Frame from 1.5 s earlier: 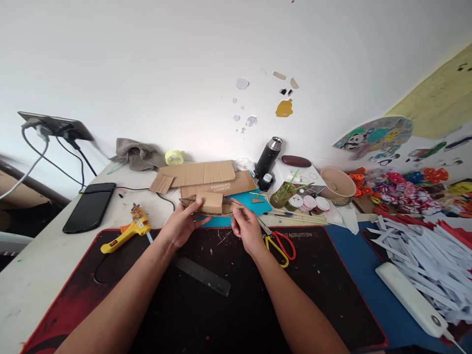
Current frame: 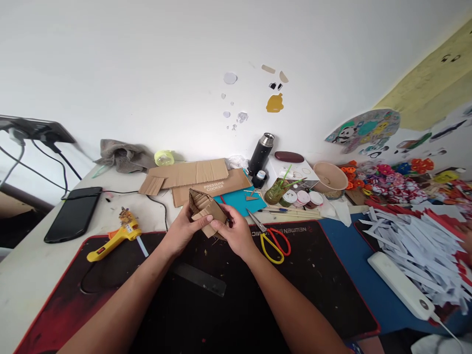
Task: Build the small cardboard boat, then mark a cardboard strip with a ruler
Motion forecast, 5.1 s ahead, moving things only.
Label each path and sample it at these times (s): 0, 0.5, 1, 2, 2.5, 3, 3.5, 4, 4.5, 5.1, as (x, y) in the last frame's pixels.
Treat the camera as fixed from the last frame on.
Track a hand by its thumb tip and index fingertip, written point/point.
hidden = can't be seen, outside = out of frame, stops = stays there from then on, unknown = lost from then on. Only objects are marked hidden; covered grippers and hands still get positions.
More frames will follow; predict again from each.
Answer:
left hand: (214, 214)/(206, 201) (214, 213)/(204, 199) (212, 213)/(204, 200) (212, 216)/(216, 206) (217, 218)/(216, 206) (212, 216)/(214, 204) (207, 210)/(210, 203) (201, 205)/(201, 199) (201, 213)/(203, 203) (213, 221)/(211, 200)
right hand: (210, 220)/(214, 205) (210, 220)/(209, 207) (213, 218)/(207, 210) (215, 217)/(215, 206) (215, 217)/(215, 207) (216, 217)/(215, 206) (220, 214)/(216, 205) (211, 221)/(215, 204) (226, 217)/(221, 204) (236, 206)/(229, 207)

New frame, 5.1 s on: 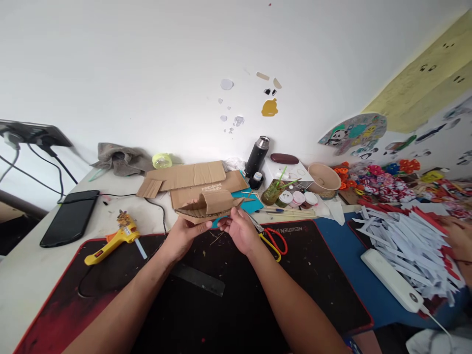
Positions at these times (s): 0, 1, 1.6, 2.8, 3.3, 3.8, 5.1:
left hand: (212, 221)/(209, 202) (201, 207)/(210, 201) (203, 209)/(204, 197) (210, 215)/(206, 202) (211, 214)/(205, 203) (212, 215)/(205, 205) (207, 211)/(203, 205)
right hand: (233, 206)/(226, 208) (227, 204)/(223, 203) (216, 208)/(217, 199) (211, 216)/(214, 203) (211, 214)/(213, 204) (211, 216)/(214, 206) (209, 217)/(211, 208)

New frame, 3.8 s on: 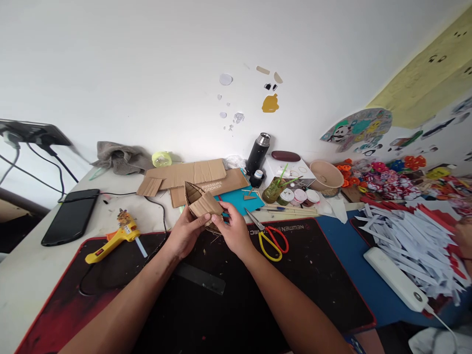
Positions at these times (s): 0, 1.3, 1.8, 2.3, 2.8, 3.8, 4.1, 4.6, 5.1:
small cardboard boat with curved canopy: (204, 206) (202, 207) (200, 205) (199, 206) (200, 207) (203, 206) (203, 207) (196, 210) (192, 212)
left hand: (212, 213)/(205, 203) (207, 210)/(203, 203) (208, 209)/(202, 199) (210, 212)/(201, 198) (211, 212)/(202, 200) (208, 210)/(206, 197) (209, 210)/(206, 196) (187, 196)/(203, 195) (180, 199)/(205, 199)
right hand: (211, 215)/(214, 204) (209, 216)/(211, 206) (209, 218)/(209, 198) (212, 218)/(210, 201) (214, 218)/(211, 204) (205, 223)/(213, 199) (207, 220)/(213, 201) (214, 217)/(217, 203) (214, 219)/(214, 206)

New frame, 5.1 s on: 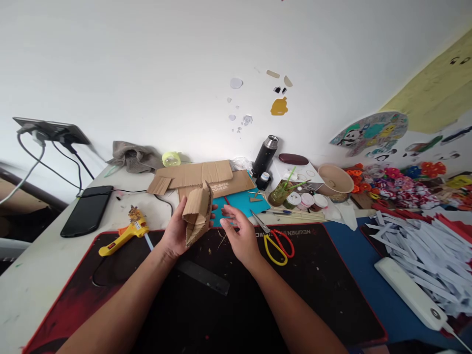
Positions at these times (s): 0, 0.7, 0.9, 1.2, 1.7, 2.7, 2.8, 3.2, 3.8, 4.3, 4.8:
small cardboard boat with curved canopy: (198, 211) (203, 211) (206, 210) (208, 210) (208, 215) (208, 234) (209, 234) (209, 234) (208, 234) (209, 235) (205, 225)
left hand: (188, 198)/(212, 200) (192, 195)/(212, 198) (194, 196)/(213, 199) (195, 198)/(213, 200) (202, 199)/(216, 200) (213, 217)/(221, 220) (215, 217)/(221, 220) (216, 219)/(221, 220) (216, 218)/(220, 218) (217, 217)/(221, 221) (204, 206)/(215, 212)
right hand: (220, 219)/(221, 206) (224, 215)/(222, 210) (225, 216)/(223, 210) (225, 216)/(223, 210) (227, 213)/(225, 209) (226, 219)/(223, 221) (225, 219)/(223, 222) (226, 221)/(224, 224) (224, 223)/(220, 223) (224, 222)/(221, 223) (240, 206)/(233, 204)

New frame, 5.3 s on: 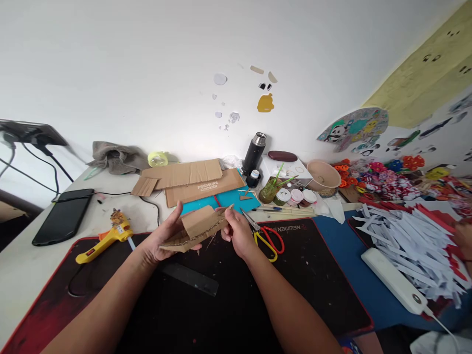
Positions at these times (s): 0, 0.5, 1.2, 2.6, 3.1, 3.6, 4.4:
small cardboard boat with curved canopy: (196, 229) (199, 204) (176, 194) (178, 193) (189, 205) (200, 214) (200, 215)
red pencil: (216, 201) (216, 201) (216, 201) (219, 235) (237, 203) (225, 212) (226, 212)
left hand: (186, 202)/(209, 212) (189, 209)/(198, 200) (168, 194)/(170, 193) (172, 197)/(174, 188) (185, 213)/(193, 193) (194, 224)/(200, 198) (194, 226)/(199, 199)
right hand: (226, 206)/(217, 214) (226, 196)/(219, 204) (221, 215)/(226, 211) (211, 231)/(210, 236) (219, 207)/(220, 196) (204, 221)/(206, 203) (203, 222)/(207, 205)

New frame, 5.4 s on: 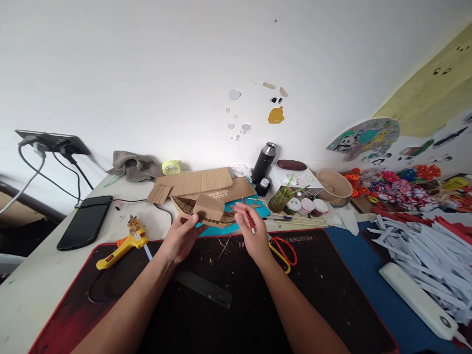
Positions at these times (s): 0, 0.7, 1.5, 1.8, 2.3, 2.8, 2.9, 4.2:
red pencil: (248, 215) (250, 215) (242, 218) (242, 218) (241, 218) (248, 215) (247, 216) (235, 236)
left hand: (199, 212)/(200, 199) (204, 215)/(206, 201) (210, 219)/(210, 207) (211, 219)/(209, 208) (210, 218)/(208, 208) (198, 208)/(196, 199) (195, 206)/(194, 197) (197, 207)/(198, 203)
right hand: (235, 213)/(234, 206) (233, 215)/(236, 208) (225, 216)/(231, 218) (226, 215)/(235, 221) (226, 214)/(235, 222) (239, 209)/(235, 208) (242, 207)/(231, 204) (223, 221)/(214, 225)

